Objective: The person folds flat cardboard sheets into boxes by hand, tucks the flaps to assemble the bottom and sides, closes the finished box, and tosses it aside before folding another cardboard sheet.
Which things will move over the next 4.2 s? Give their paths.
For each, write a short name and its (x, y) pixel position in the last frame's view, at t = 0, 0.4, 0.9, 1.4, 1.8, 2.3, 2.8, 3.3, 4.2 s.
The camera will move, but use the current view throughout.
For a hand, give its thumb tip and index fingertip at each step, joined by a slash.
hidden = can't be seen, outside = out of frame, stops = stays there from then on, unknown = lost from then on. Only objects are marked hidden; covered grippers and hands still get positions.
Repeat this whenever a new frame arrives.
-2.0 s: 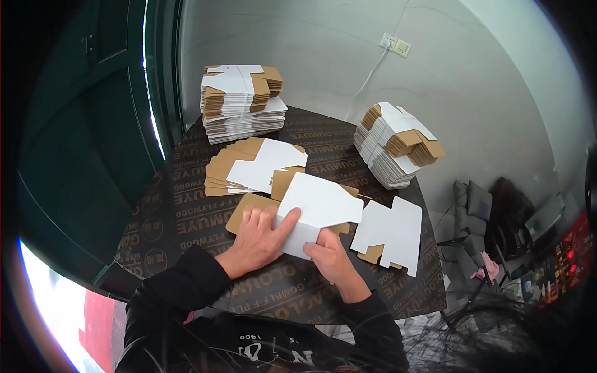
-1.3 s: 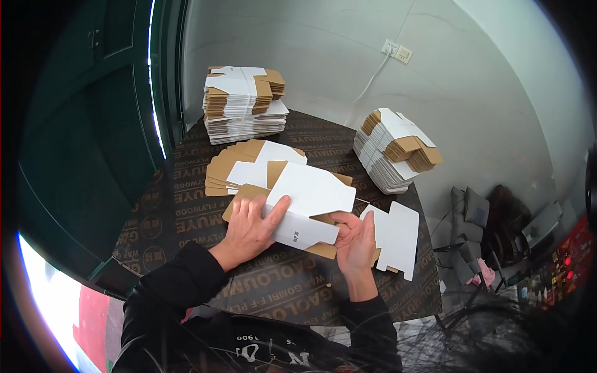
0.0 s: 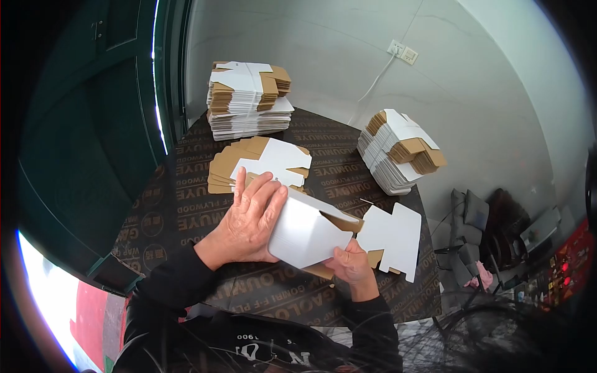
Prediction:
white cardboard box: (298, 227) (301, 225) (298, 221) (305, 225) (300, 218) (296, 212) (297, 212) (305, 221) (295, 208)
left hand: (285, 247)/(290, 187) (285, 252)/(296, 205) (285, 245)/(300, 211) (292, 253)/(306, 221) (288, 239)/(300, 208) (289, 236)/(296, 203) (289, 237)/(297, 206) (292, 242)/(306, 217) (285, 225)/(292, 200)
right hand: (334, 253)/(321, 234) (314, 238)/(304, 227) (312, 250)/(309, 240) (311, 240)/(306, 241) (298, 255)/(293, 253) (300, 253)/(301, 252) (303, 249)/(303, 251) (315, 239)/(311, 244) (337, 230)/(323, 216)

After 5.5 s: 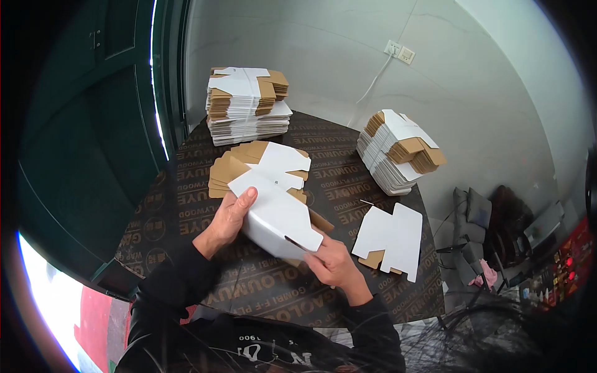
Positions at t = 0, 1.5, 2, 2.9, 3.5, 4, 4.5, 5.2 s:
white cardboard box: (274, 216) (321, 199) (311, 182) (344, 211) (325, 209) (289, 214) (285, 209) (286, 207)
left hand: (255, 193)/(261, 192) (397, 341)/(405, 329) (401, 306)/(416, 270) (324, 225)/(359, 198) (318, 215)/(332, 200) (284, 226)/(295, 207) (281, 223)/(293, 206) (281, 219)/(292, 202)
right hand: (313, 254)/(305, 246) (341, 230)/(337, 218) (345, 226)/(339, 216) (349, 234)/(342, 224) (336, 228)/(329, 237) (314, 219)/(301, 221) (291, 239)/(287, 231) (289, 237)/(286, 225)

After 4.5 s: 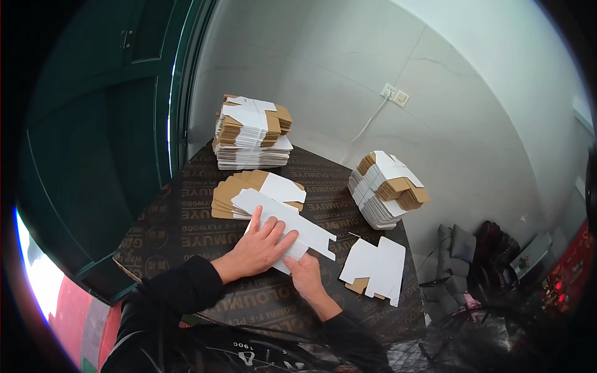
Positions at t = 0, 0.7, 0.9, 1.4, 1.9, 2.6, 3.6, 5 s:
white cardboard box: (285, 233) (285, 232) (285, 232) (279, 228) (281, 228) (289, 238) (265, 188) (318, 216)
right hand: (286, 261)/(283, 254) (285, 259)/(283, 248) (289, 259)/(289, 248) (291, 260)/(291, 261) (288, 262)/(287, 256) (294, 266)/(290, 250) (346, 243)/(342, 234) (339, 244)/(336, 231)

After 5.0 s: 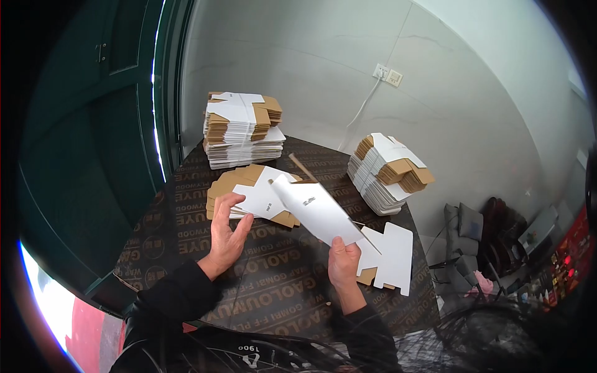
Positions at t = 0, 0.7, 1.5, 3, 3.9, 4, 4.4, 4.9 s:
white cardboard box: (315, 209) (290, 234) (297, 241) (299, 231) (298, 235) (296, 234) (296, 238) (284, 224)
left hand: (251, 216)/(241, 194) (247, 216)/(260, 223) (263, 238)/(271, 224) (267, 234)/(273, 222) (265, 231)/(274, 231) (263, 229)/(271, 228) (262, 228)/(270, 224) (247, 210)/(262, 212)
right hand: (340, 236)/(336, 223) (315, 254)/(306, 249) (305, 256)/(308, 241) (301, 258)/(306, 265) (302, 258)/(309, 264) (300, 260)/(306, 261) (302, 263)/(308, 237) (312, 262)/(308, 236)

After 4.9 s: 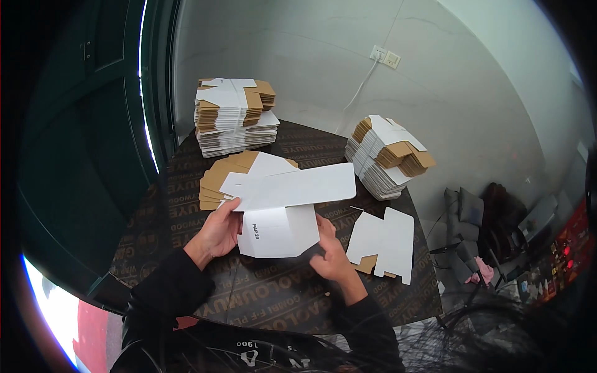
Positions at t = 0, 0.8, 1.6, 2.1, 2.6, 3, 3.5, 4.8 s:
white cardboard box: (278, 213) (291, 222) (274, 201) (276, 210) (291, 227) (291, 230) (279, 228) (283, 223)
left hand: (239, 199)/(255, 200) (267, 259)/(277, 234) (250, 223)/(256, 218) (252, 231)/(259, 225) (265, 238)/(268, 233) (267, 248)/(273, 243) (262, 239)/(269, 231) (264, 247)/(271, 229)
right hand: (309, 252)/(303, 224) (317, 240)/(312, 235) (310, 234)/(325, 211) (307, 237)/(323, 214) (297, 248)/(296, 234) (302, 244)/(304, 234) (295, 247)/(295, 239) (296, 246)/(295, 238)

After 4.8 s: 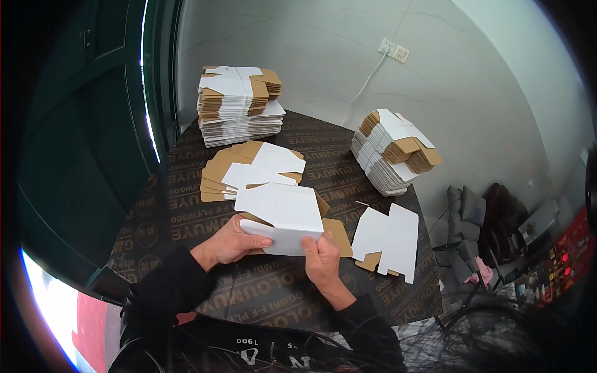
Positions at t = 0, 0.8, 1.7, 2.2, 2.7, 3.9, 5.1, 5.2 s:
white cardboard box: (287, 218) (282, 214) (284, 216) (290, 220) (288, 220) (272, 200) (300, 228) (300, 224)
left hand: (267, 242)/(275, 224) (263, 229)/(268, 216) (266, 233)/(271, 218) (267, 236)/(272, 224) (266, 234)/(271, 223) (236, 188)/(239, 174) (294, 212)/(296, 207) (294, 207)/(297, 208)
right hand: (300, 242)/(300, 234) (291, 246)/(290, 240) (287, 247)/(288, 238) (296, 243)/(295, 242) (305, 240)/(299, 225) (330, 235)/(327, 215) (358, 220)/(352, 196) (357, 221)/(368, 189)

